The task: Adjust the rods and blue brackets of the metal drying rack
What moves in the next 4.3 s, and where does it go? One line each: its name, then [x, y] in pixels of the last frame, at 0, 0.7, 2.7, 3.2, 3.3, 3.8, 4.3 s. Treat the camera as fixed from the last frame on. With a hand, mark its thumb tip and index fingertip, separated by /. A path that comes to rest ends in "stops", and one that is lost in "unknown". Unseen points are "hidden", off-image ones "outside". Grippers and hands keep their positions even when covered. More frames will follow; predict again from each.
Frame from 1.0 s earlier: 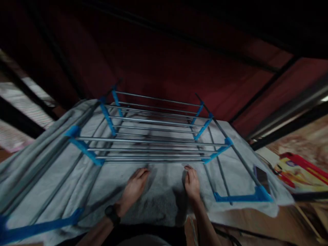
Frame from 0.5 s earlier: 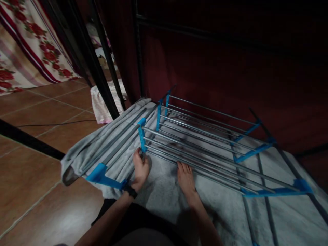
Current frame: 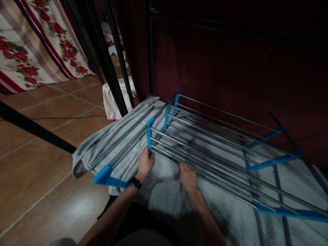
metal drying rack with blue brackets: [208, 150] [207, 151] [203, 147] [202, 146] [203, 146] [208, 150] [209, 151]
right hand: [180, 168]/[177, 167] [179, 168]/[177, 167] [189, 173]/[190, 171] [190, 174]/[191, 172] [191, 174]/[192, 172] stops

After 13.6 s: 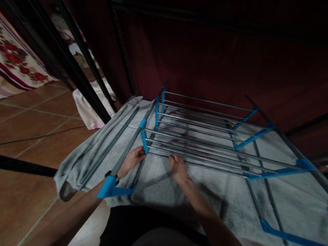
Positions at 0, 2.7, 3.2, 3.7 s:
right hand: [172, 163]/[168, 158] [166, 157]/[166, 156] [167, 158]/[166, 155] [186, 172]/[180, 161]

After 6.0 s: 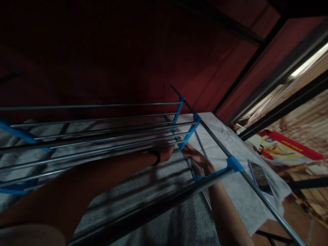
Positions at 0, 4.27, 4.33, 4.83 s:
metal drying rack with blue brackets: [123, 152] [118, 169] stops
left hand: [170, 153]/[172, 154] outside outside [183, 194]/[187, 190]
right hand: [184, 156]/[179, 145] [203, 186]/[197, 179] [202, 188]/[196, 181] [202, 190]/[195, 178]

